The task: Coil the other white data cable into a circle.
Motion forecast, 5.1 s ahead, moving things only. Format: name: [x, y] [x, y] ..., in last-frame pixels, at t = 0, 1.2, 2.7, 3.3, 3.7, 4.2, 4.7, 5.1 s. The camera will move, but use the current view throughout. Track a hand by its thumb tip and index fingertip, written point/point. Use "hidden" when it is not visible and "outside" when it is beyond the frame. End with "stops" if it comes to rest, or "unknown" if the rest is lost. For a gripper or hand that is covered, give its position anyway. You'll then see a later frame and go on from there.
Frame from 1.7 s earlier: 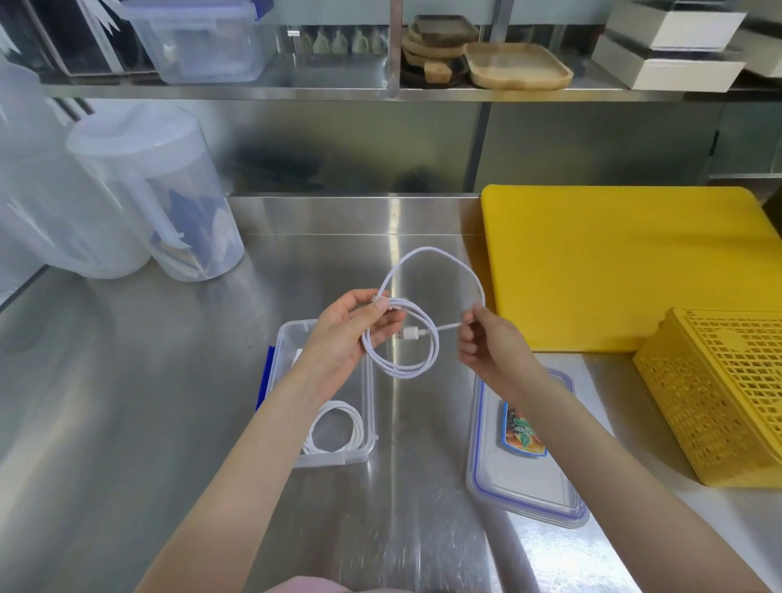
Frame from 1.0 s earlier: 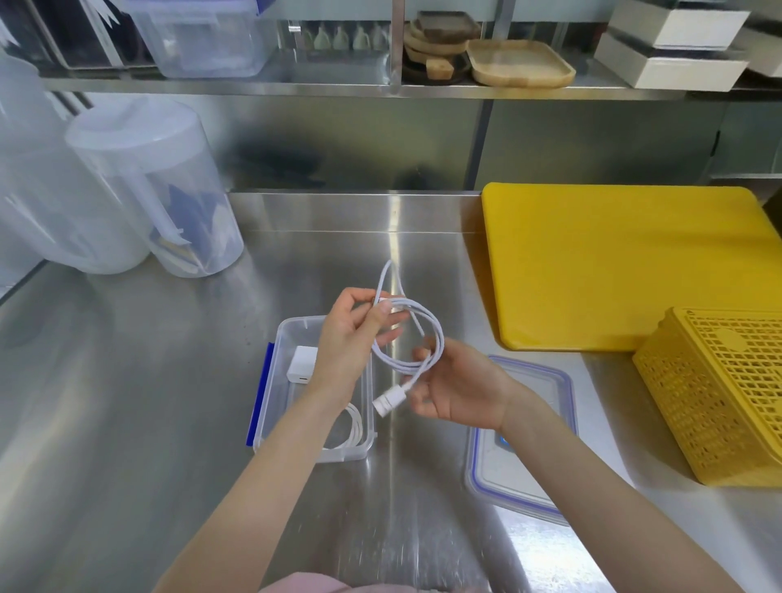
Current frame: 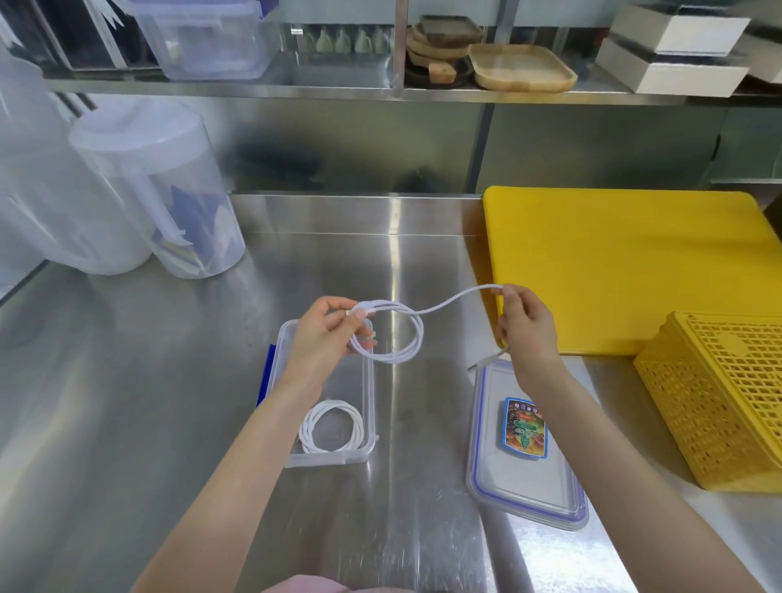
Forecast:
white data cable: [387, 330] [395, 332] [351, 319] [336, 298] [380, 299] [403, 304] [426, 325] [438, 322]
left hand: [359, 308]/[355, 305] [367, 303]/[376, 317] [315, 302]/[332, 314] [308, 287]/[322, 291] [363, 303]/[373, 305] [393, 322]/[409, 324] [401, 326]/[397, 324] [432, 341]/[413, 322]
right hand: [507, 288]/[488, 289] [424, 337]/[408, 321] [483, 310]/[482, 309] [424, 384]/[409, 368] [421, 342]/[421, 340] [436, 315]/[438, 316] [415, 330]/[409, 344] [448, 313]/[433, 319]

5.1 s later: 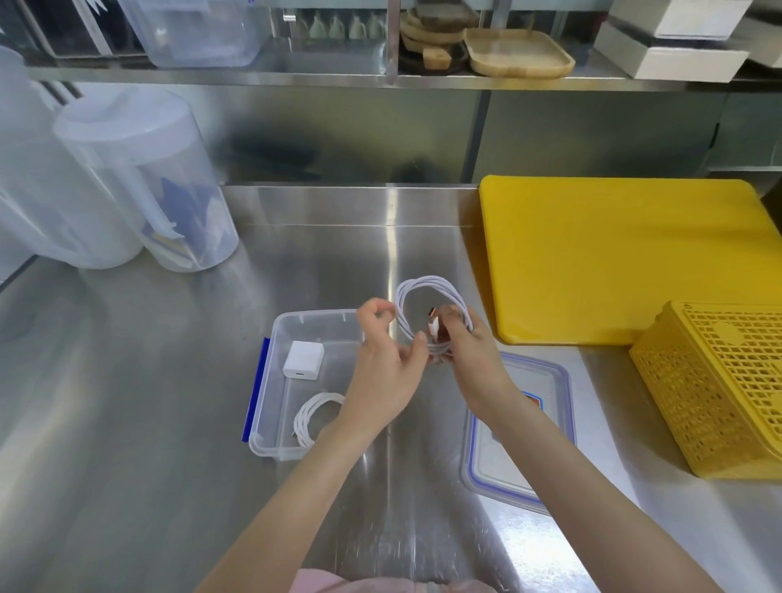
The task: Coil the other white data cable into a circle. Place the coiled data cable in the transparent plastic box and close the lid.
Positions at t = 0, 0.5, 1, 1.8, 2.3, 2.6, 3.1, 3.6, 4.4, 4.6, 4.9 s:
white data cable: [433, 314] [429, 310] [409, 338] [328, 392] [342, 410] [338, 417] [345, 419] stops
clear plastic lid with blue rim and colorful sticker: [519, 429] [519, 429] [519, 429] [519, 429] [519, 429] [519, 429] [519, 429] [519, 429] [516, 425] [513, 411] [486, 388]
left hand: [426, 333]/[407, 314] [390, 306]/[411, 307] [377, 324]/[372, 317] [308, 387]/[303, 379] [324, 398]/[320, 386] [312, 398]/[317, 394] [340, 385]/[342, 366] [456, 385]/[448, 358] [482, 415]/[477, 389] [466, 399]/[471, 376] [424, 386]/[438, 359]
right hand: [442, 304]/[428, 311] [436, 315]/[430, 323] [415, 344]/[424, 343] [351, 390]/[353, 367] [366, 402]/[364, 381] [363, 407]/[361, 393] [366, 377]/[362, 359] [498, 397]/[507, 354] [543, 427]/[552, 405] [541, 412]/[547, 391] [522, 381]/[525, 351]

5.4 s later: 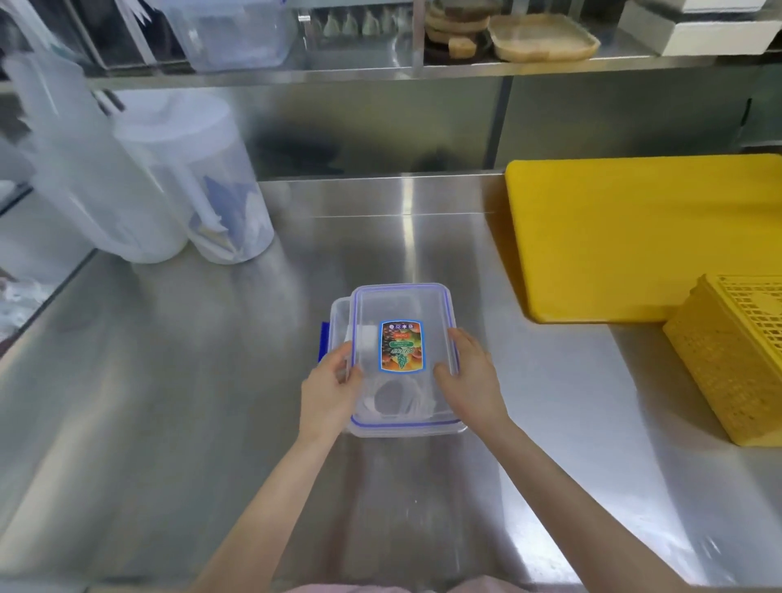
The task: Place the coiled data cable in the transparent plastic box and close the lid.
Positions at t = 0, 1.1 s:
clear plastic lid with blue rim and colorful sticker: [403, 357] [377, 357]
left hand: [352, 363]/[354, 337] [336, 363]/[299, 356]
right hand: [434, 358]/[436, 327] [410, 358]/[419, 341]

